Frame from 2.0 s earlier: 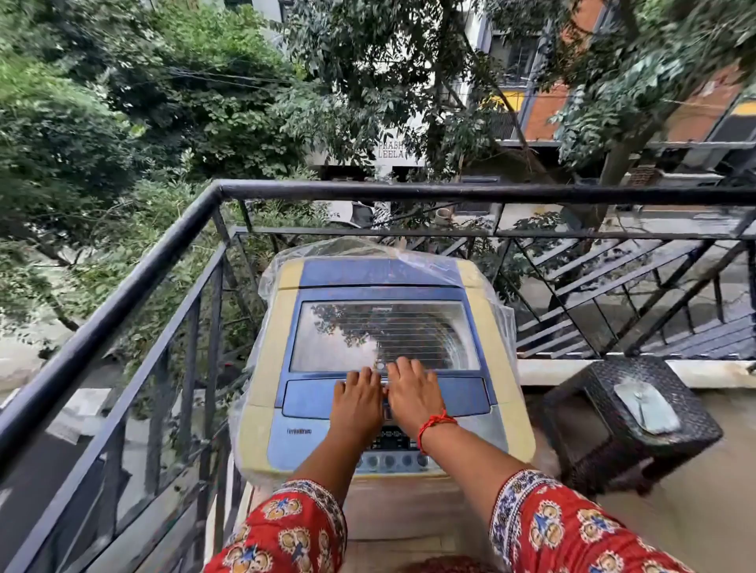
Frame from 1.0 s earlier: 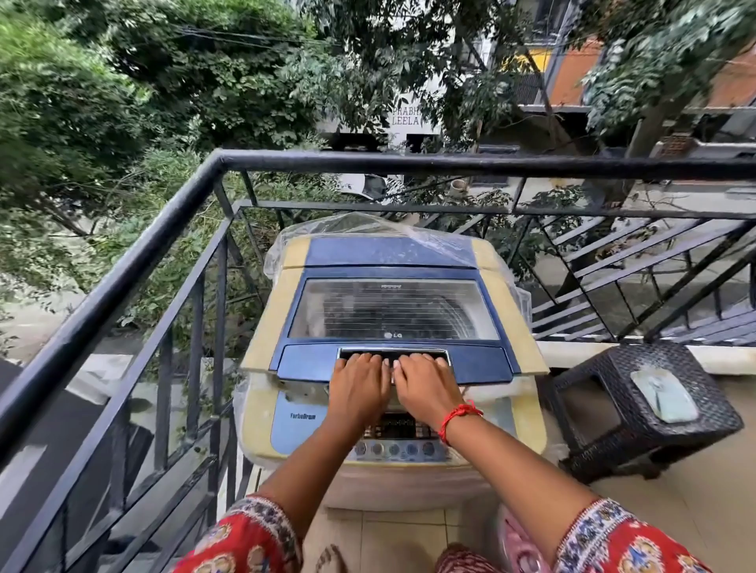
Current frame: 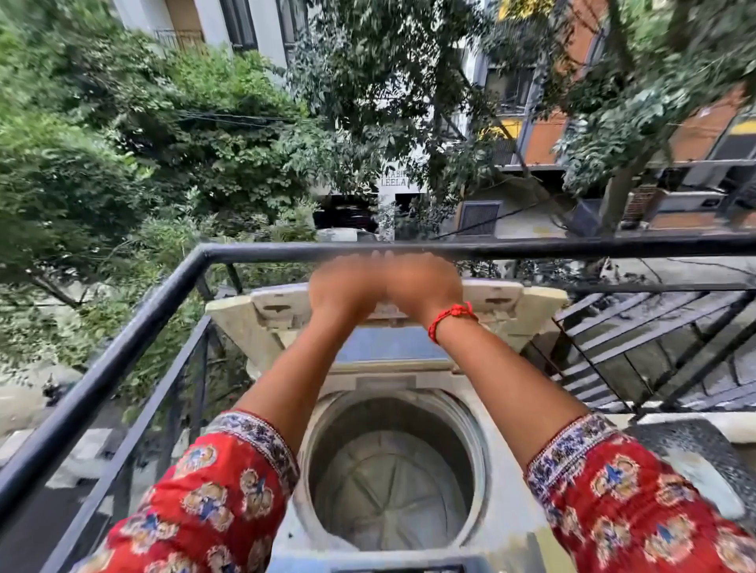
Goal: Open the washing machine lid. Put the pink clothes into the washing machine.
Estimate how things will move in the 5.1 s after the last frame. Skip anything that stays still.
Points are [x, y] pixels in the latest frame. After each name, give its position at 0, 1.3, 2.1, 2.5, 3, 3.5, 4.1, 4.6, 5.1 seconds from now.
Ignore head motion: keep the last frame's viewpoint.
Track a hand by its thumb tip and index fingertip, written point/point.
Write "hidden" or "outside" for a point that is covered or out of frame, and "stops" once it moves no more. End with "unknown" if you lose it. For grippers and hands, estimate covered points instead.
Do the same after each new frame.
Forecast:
washing machine lid: [385, 328] [372, 308] [369, 287] stops
left hand: [379, 252]/[362, 274] [369, 214]/[368, 239] [566, 356]/[575, 319] outside outside outside outside outside outside
right hand: [388, 251]/[399, 272] [378, 249]/[380, 220] [565, 378]/[591, 330] outside outside outside outside outside outside

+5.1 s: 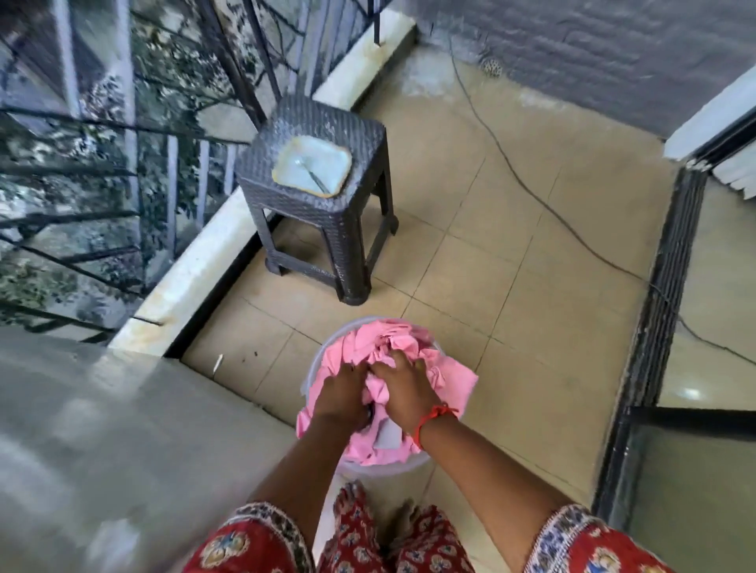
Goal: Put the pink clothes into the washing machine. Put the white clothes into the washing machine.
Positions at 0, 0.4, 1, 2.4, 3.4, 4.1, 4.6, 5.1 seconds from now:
pink clothes: [380, 392] [372, 312] hidden outside stops
white clothes: hidden [381, 421] [381, 421] [381, 421] [381, 421] [381, 385] [380, 381] [350, 318]
left hand: [368, 404]/[364, 357] [332, 348]/[324, 249] unknown
right hand: [395, 389]/[371, 363] [386, 310]/[336, 235] unknown

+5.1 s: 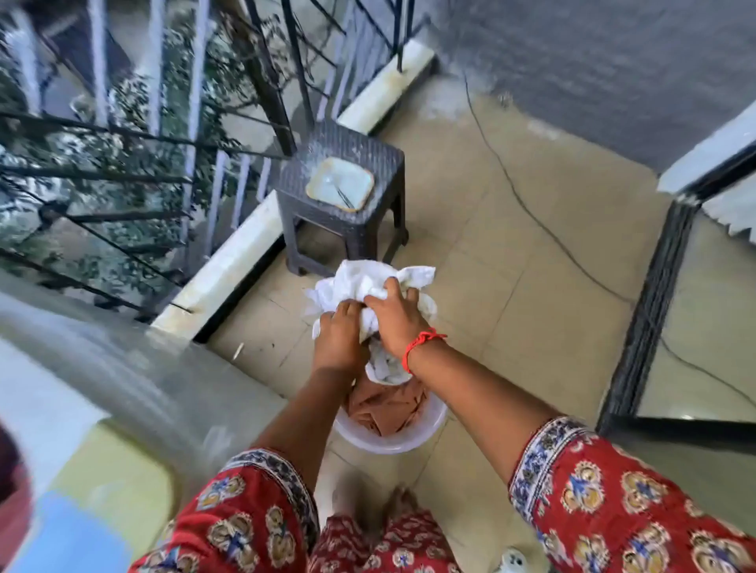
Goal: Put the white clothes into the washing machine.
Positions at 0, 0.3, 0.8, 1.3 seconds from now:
white clothes: [372, 310] [298, 216] outside outside
left hand: [365, 344]/[359, 315] [298, 276]/[277, 220] outside outside
right hand: [373, 313]/[363, 302] [308, 211]/[280, 203] outside outside

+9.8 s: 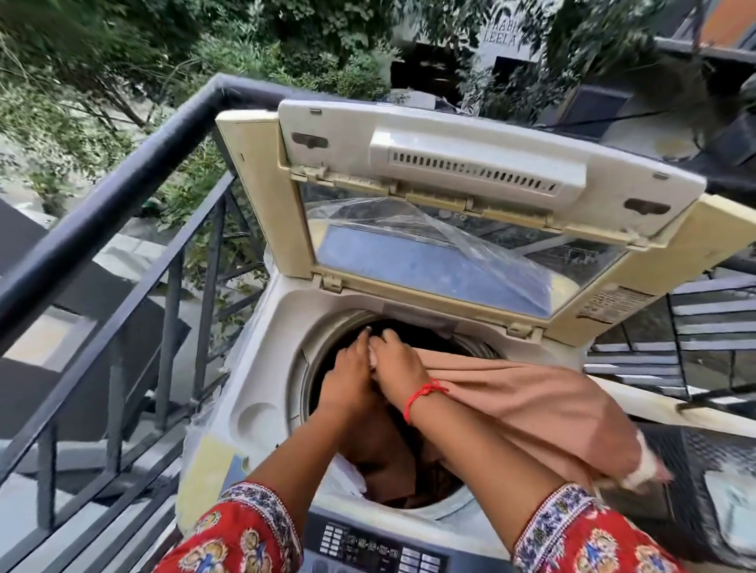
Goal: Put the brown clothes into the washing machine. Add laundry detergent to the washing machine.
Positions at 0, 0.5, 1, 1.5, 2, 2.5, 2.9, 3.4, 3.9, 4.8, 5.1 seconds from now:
brown clothes: [472, 413] [468, 403] [443, 400] [390, 419] [393, 434] stops
detergent drawer: [419, 317] [419, 317] [419, 317] [419, 317] [419, 317] [419, 318] [419, 320] [416, 332] [411, 328] stops
left hand: [388, 387]/[370, 331] [320, 359]/[327, 337] [270, 340]/[278, 315] [366, 408]/[387, 376] [408, 334]/[407, 337] [398, 319]/[404, 325] [384, 301]/[406, 317] [388, 326]/[399, 340] [389, 333]/[393, 348] outside/[752, 557] outside/[735, 529]
right hand: [373, 352]/[370, 346] [361, 376]/[369, 337] [306, 352]/[291, 331] [406, 409]/[405, 399] [424, 340]/[422, 335] [433, 324]/[428, 322] [438, 334]/[424, 330] [432, 359]/[418, 354] [441, 375]/[424, 370] outside outside

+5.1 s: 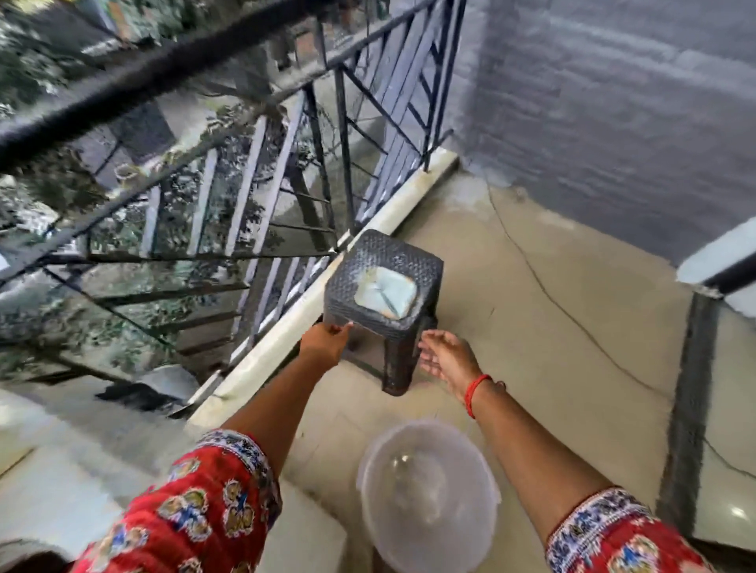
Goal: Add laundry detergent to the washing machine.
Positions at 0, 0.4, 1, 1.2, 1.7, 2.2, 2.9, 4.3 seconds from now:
square detergent plate: [385, 292] [385, 292] [386, 292] [386, 290] [357, 286] [171, 362] outside outside
metal spoon: [384, 295] [384, 295] [384, 295] [384, 295] [384, 295] [384, 295] [92, 540] outside
left hand: [352, 321]/[343, 345] [365, 295]/[354, 305] [361, 294]/[354, 299] [359, 296]/[354, 300] [314, 294]/[318, 307] [95, 404]/[127, 418] outside outside
right hand: [424, 336]/[422, 334] [402, 317]/[405, 315] [401, 317]/[404, 315] [403, 318]/[406, 315] [383, 314]/[386, 307] [253, 386]/[253, 387] outside outside

